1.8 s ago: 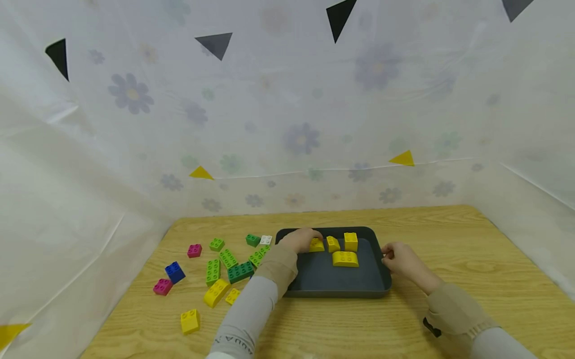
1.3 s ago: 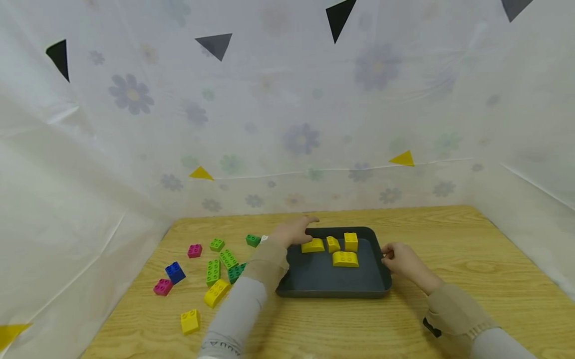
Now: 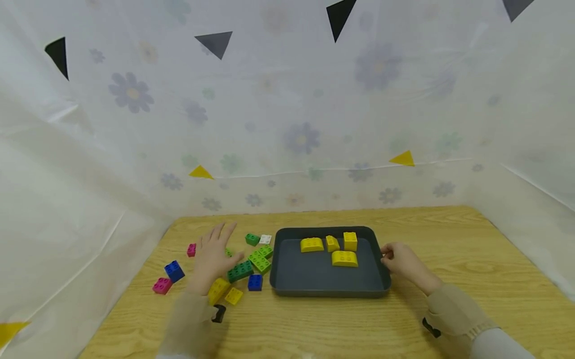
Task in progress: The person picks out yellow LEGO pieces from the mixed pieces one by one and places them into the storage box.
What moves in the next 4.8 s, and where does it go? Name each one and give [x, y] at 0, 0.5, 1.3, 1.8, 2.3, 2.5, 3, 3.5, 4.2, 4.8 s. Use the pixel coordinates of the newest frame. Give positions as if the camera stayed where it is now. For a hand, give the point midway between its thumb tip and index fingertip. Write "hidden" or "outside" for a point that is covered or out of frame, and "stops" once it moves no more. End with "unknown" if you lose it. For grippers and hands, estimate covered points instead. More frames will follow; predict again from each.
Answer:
yellow square brick: hidden [191, 321] [188, 324] [192, 307] [226, 271] [244, 256] [277, 235] [287, 241] [291, 248] [291, 248]
left hand: [244, 238] [214, 280] [201, 318] [205, 298] [238, 262] [255, 250] [285, 232] [297, 238] [301, 244] [301, 246]

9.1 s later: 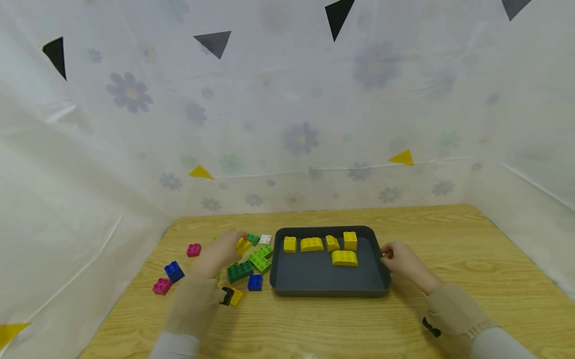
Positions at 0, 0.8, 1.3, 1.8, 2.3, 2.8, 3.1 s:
yellow rounded long brick: [242, 246] [301, 237] [315, 253] [318, 258] stops
left hand: [247, 249] [306, 238] [321, 253] [323, 258] [323, 260] [327, 245] unknown

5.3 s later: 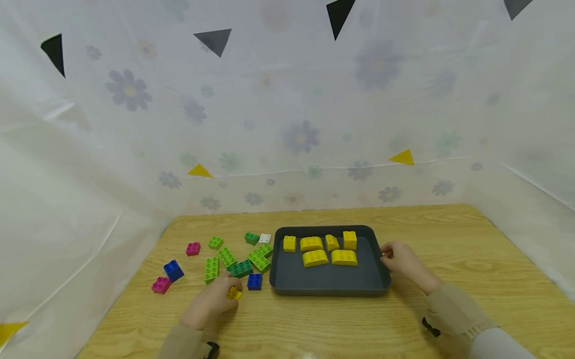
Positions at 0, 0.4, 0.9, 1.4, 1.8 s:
small flat yellow brick: [234, 293] [237, 286] [258, 258] [293, 239] hidden
left hand: [241, 300] [244, 291] [266, 262] [303, 244] unknown

